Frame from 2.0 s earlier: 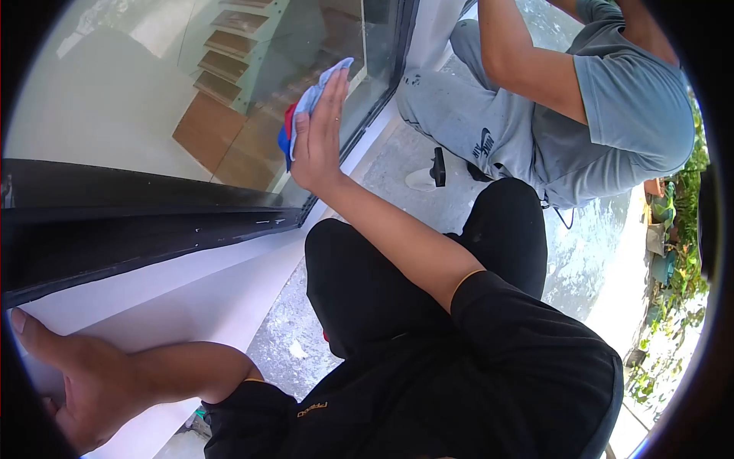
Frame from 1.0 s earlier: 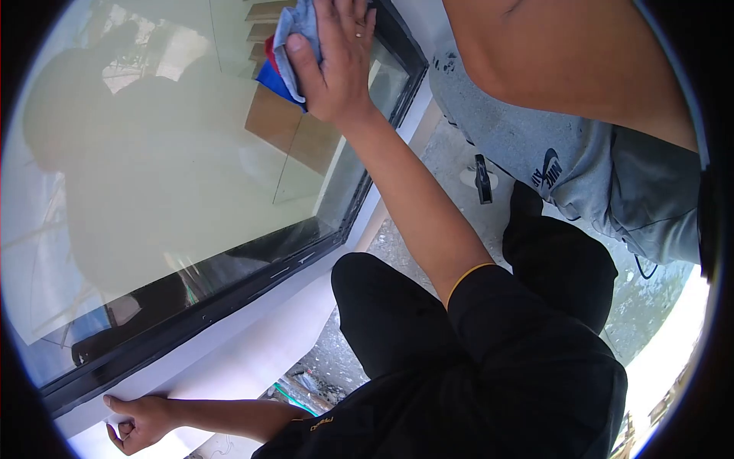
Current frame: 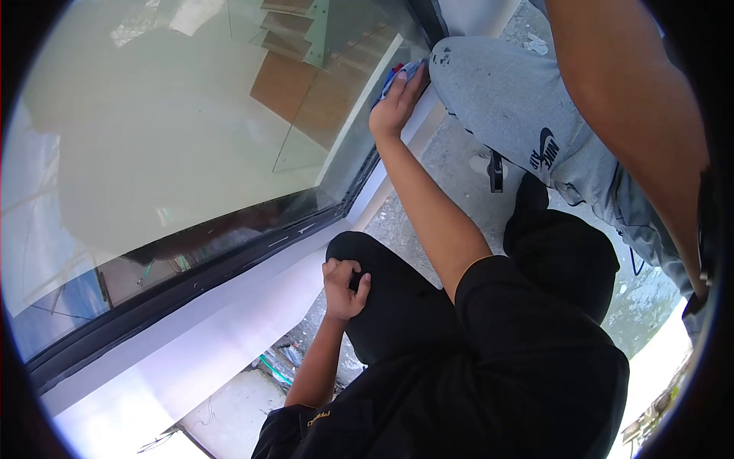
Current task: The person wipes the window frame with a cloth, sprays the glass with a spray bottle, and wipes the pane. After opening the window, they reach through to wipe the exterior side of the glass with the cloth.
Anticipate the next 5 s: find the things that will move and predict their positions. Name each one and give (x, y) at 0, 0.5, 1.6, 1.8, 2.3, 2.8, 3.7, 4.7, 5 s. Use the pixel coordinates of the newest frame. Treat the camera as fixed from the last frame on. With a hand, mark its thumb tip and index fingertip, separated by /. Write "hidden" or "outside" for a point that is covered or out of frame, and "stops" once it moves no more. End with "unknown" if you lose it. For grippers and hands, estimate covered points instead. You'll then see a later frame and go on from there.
blue, red and light-blue cloth: (397, 80) (403, 84) (392, 81) (330, 186) (373, 126) (381, 139) (395, 130) (386, 125) (399, 112)
right hand: (401, 75)/(422, 63) (405, 76)/(430, 61) (394, 76)/(416, 65) (328, 186)/(357, 166) (369, 126)/(393, 108) (381, 129)/(390, 118) (400, 115)/(407, 109) (391, 104)/(395, 104) (404, 94)/(407, 94)

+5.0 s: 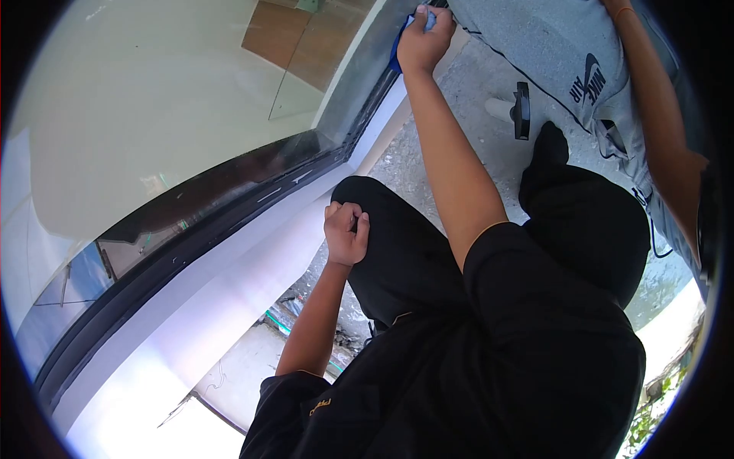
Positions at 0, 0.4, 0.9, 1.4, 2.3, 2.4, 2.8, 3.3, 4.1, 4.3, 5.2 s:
blue, red and light-blue cloth: (411, 32) (413, 36) (417, 23) (359, 32) (218, 17) (172, 26) (387, 8) (246, 172) (201, 141) (160, 249) (239, 161)
left hand: (364, 215)/(360, 218) (365, 214)/(361, 219) (362, 216)/(358, 220) (363, 212)/(360, 215) (363, 217)/(359, 219) (363, 216)/(358, 218) (363, 214)/(358, 216) (370, 219)/(364, 215) (360, 213)/(351, 210) (242, 280)/(269, 216) (238, 166)/(221, 164)
right hand: (415, 12)/(419, 13) (417, 12)/(423, 12) (422, 4)/(427, 5) (354, 15)/(366, 11) outside (135, 34)/(134, 21) (381, 5)/outside (231, 218)/(216, 182) (163, 74)/(134, 75) (114, 199)/(112, 228) unknown

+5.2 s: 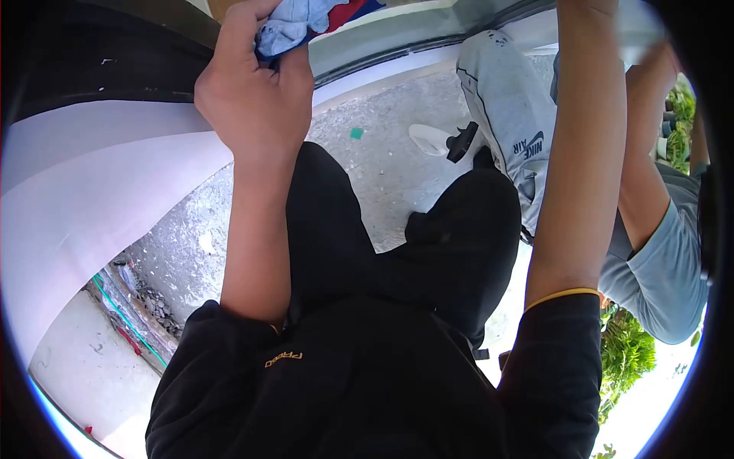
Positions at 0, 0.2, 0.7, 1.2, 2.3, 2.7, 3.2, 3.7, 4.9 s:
blue, red and light-blue cloth: (307, 18) (311, 25) (333, 117) (329, 99) (331, 79) (335, 85) (308, 88) (304, 83) (344, 72)
left hand: (297, 21)/(285, 4) (301, 30)/(284, 25) (287, 100)/(287, 97) (295, 80)/(291, 78) (294, 56)/(290, 61) (300, 57)/(297, 62) (258, 77)/(256, 77) (262, 76)/(255, 77) (302, 55)/(296, 56)

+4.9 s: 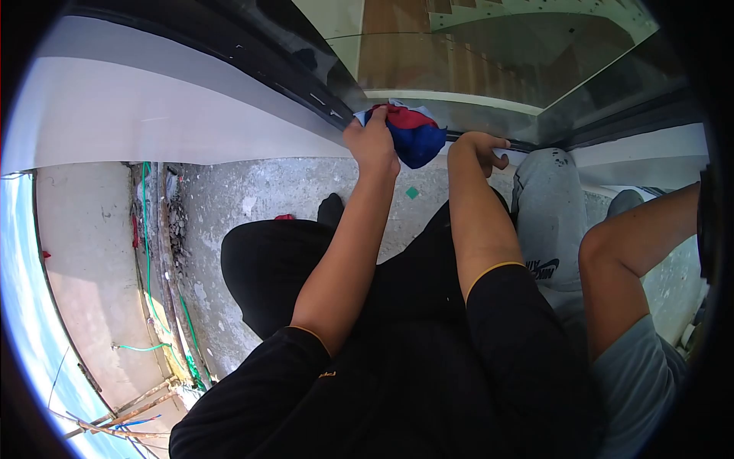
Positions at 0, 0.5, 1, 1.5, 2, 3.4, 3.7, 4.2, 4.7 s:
blue, red and light-blue cloth: (407, 131) (401, 116) (402, 124) (409, 172) (561, 76) (454, 134) (511, 147) (501, 144) (610, 130)
left hand: (381, 103)/(378, 101) (373, 81)/(375, 92) (375, 84)/(377, 90) (414, 139)/(410, 141) (122, 59)/(122, 66) outside/(287, 19) outside/(288, 18) outside/(295, 16) outside/(308, 16)
right hand: (506, 147)/(496, 155) (510, 146)/(498, 155) (510, 148)/(497, 153) (410, 153)/(415, 137) (587, 41)/(603, 41) (449, 121)/(472, 132) (513, 134)/(520, 146) (500, 133)/(516, 140) (597, 109)/(628, 121)

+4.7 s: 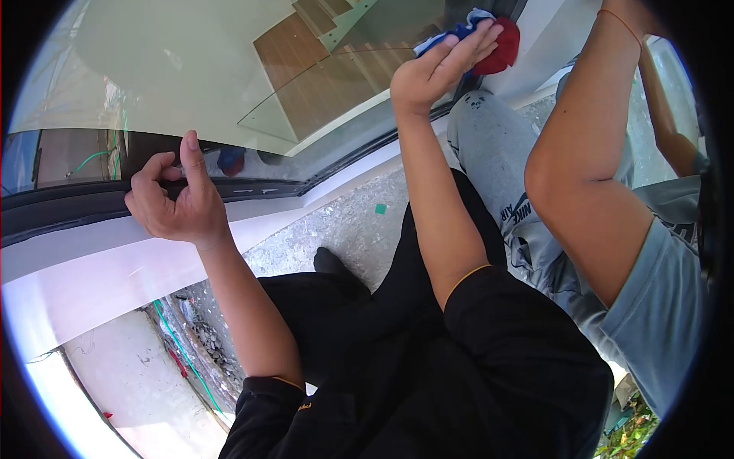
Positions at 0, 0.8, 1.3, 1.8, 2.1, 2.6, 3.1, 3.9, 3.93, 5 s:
blue, red and light-blue cloth: (476, 44) (304, 137) (315, 93) (343, 38) hidden outside outside (246, 11) (238, 18) (254, 100)
left hand: (189, 127)/(176, 156) (157, 160)/(155, 147) (169, 133)/(160, 137) (173, 131)/(165, 134) (159, 155)/(135, 155) (126, 214)/(102, 205) (157, 174)/(127, 174) (51, 255)/(43, 269) (44, 266)/(37, 279) (86, 261)/(65, 262)
right hand: (449, 36)/(488, 21) (282, 165)/(267, 147) (286, 129)/(273, 95) (297, 74)/(300, 17) unknown

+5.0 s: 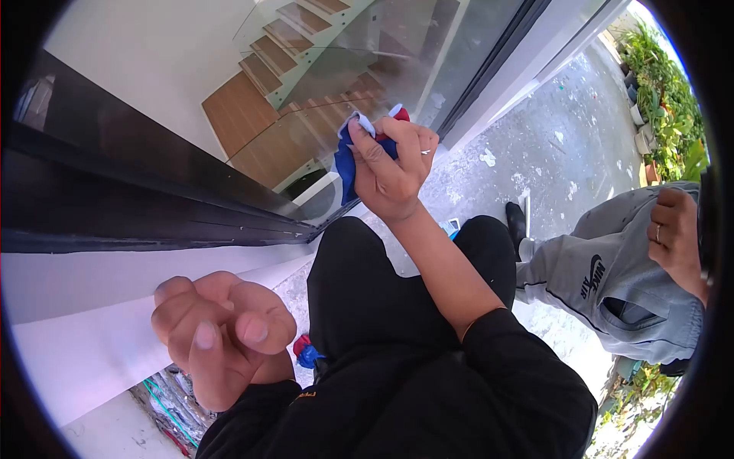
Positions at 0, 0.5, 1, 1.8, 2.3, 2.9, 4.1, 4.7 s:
blue, red and light-blue cloth: (365, 147) (365, 165) (362, 189) (357, 183) (359, 172) (356, 163) hidden (197, 81)
left hand: (240, 316)/(201, 325) (224, 383)/(181, 392) (254, 422)/(215, 441) (240, 399)/(206, 410) (235, 383)/(200, 390) (224, 364)/(199, 433) (236, 325)/(197, 368) (426, 346)/(404, 339)
right hand: (354, 144)/(348, 129) (355, 156)/(351, 140) (352, 197)/(351, 182) (345, 172)/(346, 158) (350, 171)/(346, 156) (345, 148)/(339, 126) unknown

